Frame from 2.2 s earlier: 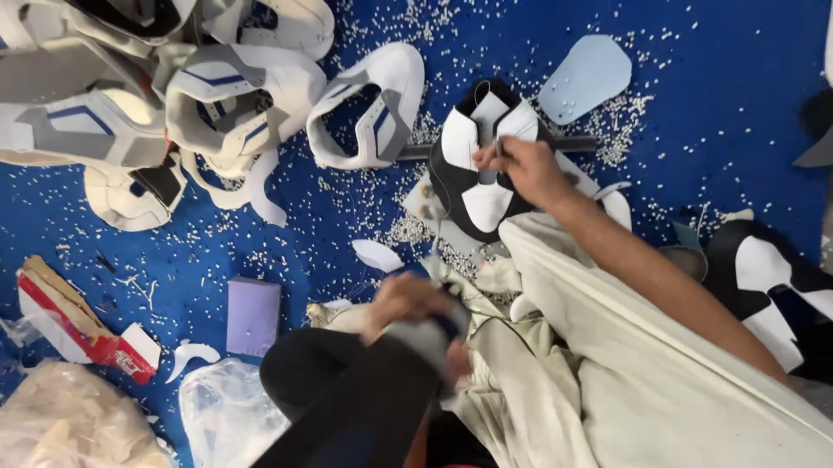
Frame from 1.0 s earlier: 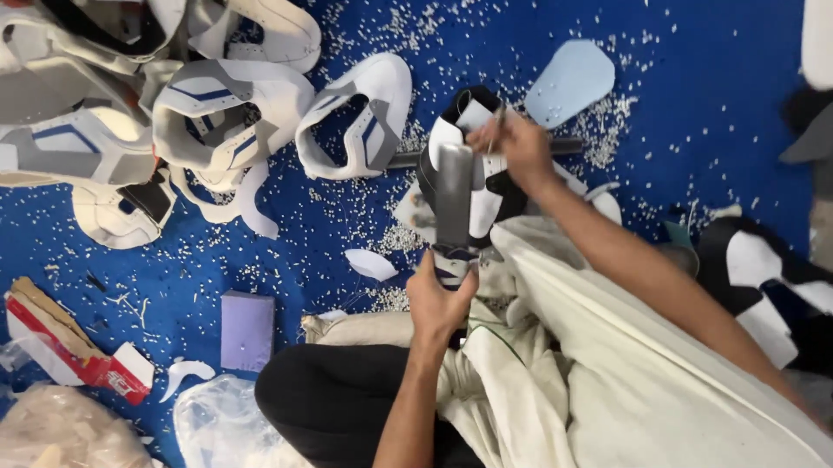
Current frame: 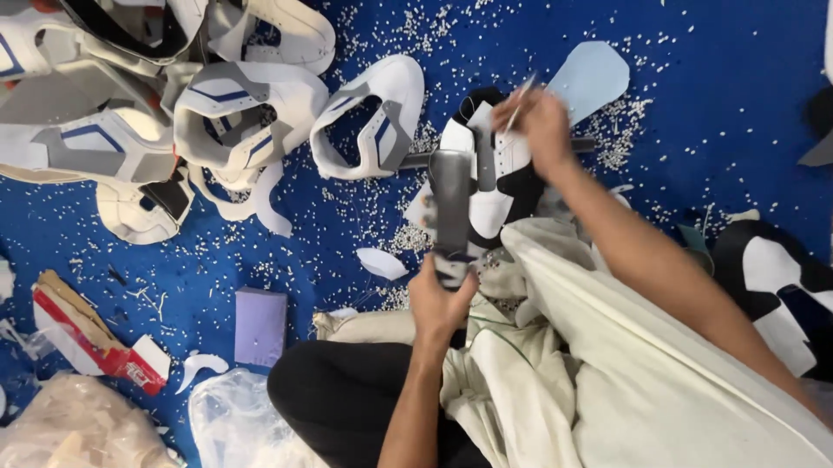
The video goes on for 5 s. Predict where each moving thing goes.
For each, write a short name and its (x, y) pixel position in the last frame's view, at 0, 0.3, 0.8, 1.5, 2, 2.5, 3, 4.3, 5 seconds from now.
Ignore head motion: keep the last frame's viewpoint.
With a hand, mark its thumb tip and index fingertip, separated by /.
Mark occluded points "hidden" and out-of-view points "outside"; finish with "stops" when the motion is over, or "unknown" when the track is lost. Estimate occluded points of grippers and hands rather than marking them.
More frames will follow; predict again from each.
flat metal striking bar with wrapped handle: (450, 217) (393, 238) (455, 227) (422, 243) (413, 241) (381, 306) (329, 340) (485, 302) (485, 302)
thin metal hole punch: (519, 104) (472, 159) (472, 149) (471, 137) (471, 136) (465, 131) (474, 110) (642, 141) hidden
black and white shoe upper with cream lining: (489, 169) (489, 169) (489, 169) (489, 169) (489, 169) (489, 169) (489, 169) (415, 111) hidden
left hand: (474, 265)/(450, 253) (445, 294)/(420, 289) (465, 285)/(445, 279) (464, 284)/(434, 280) (459, 266)/(432, 264) (455, 279)/(413, 266) (448, 308)/(404, 279) (389, 147)/(356, 149) (339, 188)/(307, 154)
right hand: (515, 108)/(506, 107) (472, 154)/(468, 154) (476, 185)/(461, 179) (467, 140)/(462, 144) (469, 137)/(462, 139) (463, 129)/(457, 131) (467, 103)/(465, 109) (656, 128)/(640, 129) outside

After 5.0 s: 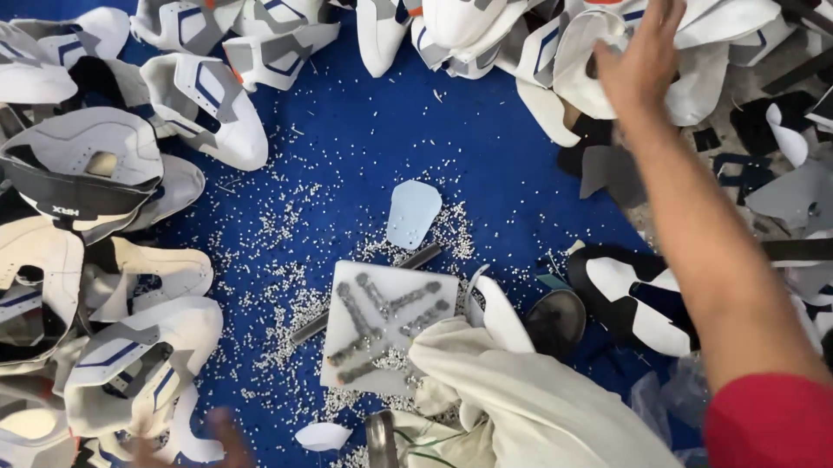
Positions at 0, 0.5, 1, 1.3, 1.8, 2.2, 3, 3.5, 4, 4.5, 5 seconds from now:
white and grey shoe upper with blue stripes: (601, 62) (517, 181) (534, 268) stops
white and grey shoe upper with orange heel tab: hidden hidden hidden (579, 123) (501, 207) stops
white and grey shoe upper with blue stripes and orange heel tab: hidden hidden hidden hidden hidden (513, 87) (403, 244) stops
white and grey shoe upper: hidden hidden hidden hidden hidden hidden hidden (636, 206) (543, 268) stops
left hand: (226, 405)/(181, 392) (325, 428)/(317, 419) (328, 447)/(327, 441) (343, 431)/(341, 423) (350, 433)/(350, 429) (354, 439)/(354, 435) (363, 444)/(361, 440) (383, 432)/(376, 421) (350, 402)/(317, 387) (351, 349)/(316, 328) (353, 343)/(326, 331)
right hand: (600, 46)/outside (483, 146)/(492, 122) (505, 55)/(515, 37) (572, 178)/(578, 164) (481, 82)/(484, 35) (530, 136)/(539, 142) (472, 81)/(483, 61) (661, 184)/(657, 183) (401, 280)/(390, 261) (437, 280)/(437, 252) (428, 254)/(426, 248)

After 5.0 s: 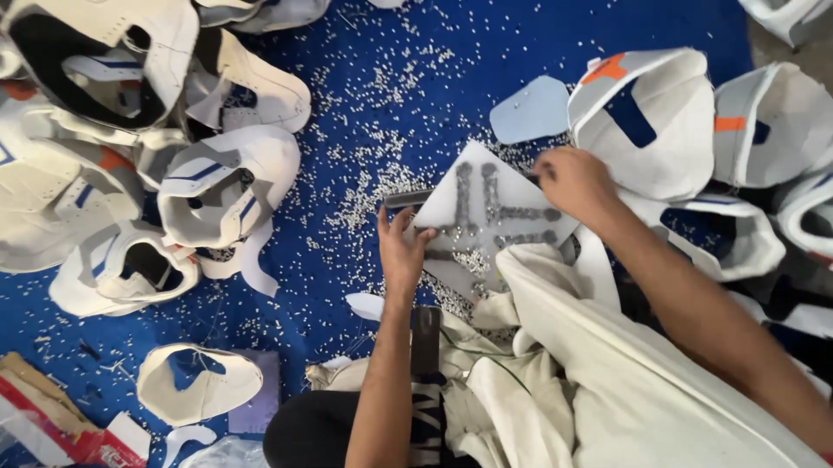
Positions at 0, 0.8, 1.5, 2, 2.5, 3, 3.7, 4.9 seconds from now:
flat metal striking bar with wrapped handle: (426, 374) (426, 374) (426, 374) (426, 374) (426, 374) (423, 367) (460, 251) (441, 317)
thin metal hole punch: hidden hidden (542, 118) (520, 151) (502, 178) (487, 200) hidden (479, 189)
white and grey shoe upper with blue stripes and orange heel tab: (643, 124) (622, 108) (486, 135) (469, 200) (477, 201) stops
white square punching board: (488, 224) (443, 255) stops
left hand: (431, 231)/(410, 209) (419, 296)/(404, 275) (437, 143)/(440, 122) (450, 271)/(467, 240) (457, 315)/(451, 281) (437, 392)/(403, 353) (473, 303)/(452, 295) (466, 314)/(438, 295)
right hand: (544, 173)/(544, 165) (570, 103)/(585, 78) (506, 133)/(501, 100) (524, 241)/(496, 216) (492, 185)/(492, 177) (482, 209)/(479, 207) (482, 214)/(468, 201) (479, 193)/(465, 189)

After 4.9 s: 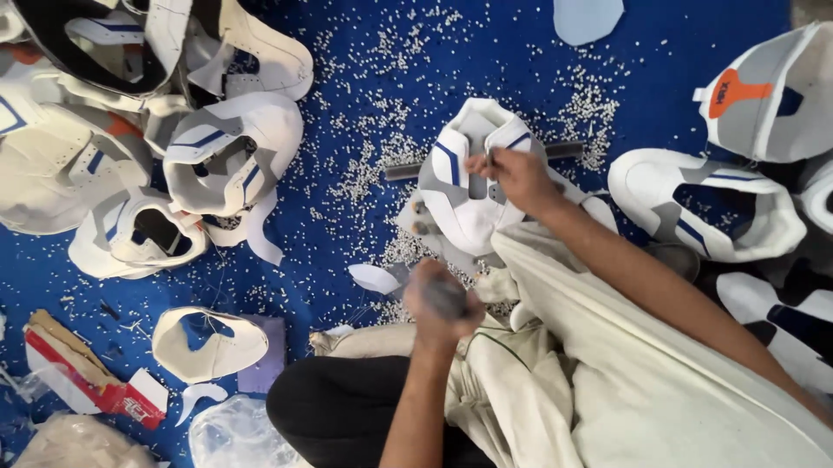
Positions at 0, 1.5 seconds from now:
flat metal striking bar with wrapped handle: (442, 296) (449, 355)
thin metal hole punch: (489, 162) (495, 133)
left hand: (470, 294)/(442, 273) (479, 278)/(444, 251)
right hand: (489, 167)/(474, 163) (495, 133)/(488, 139)

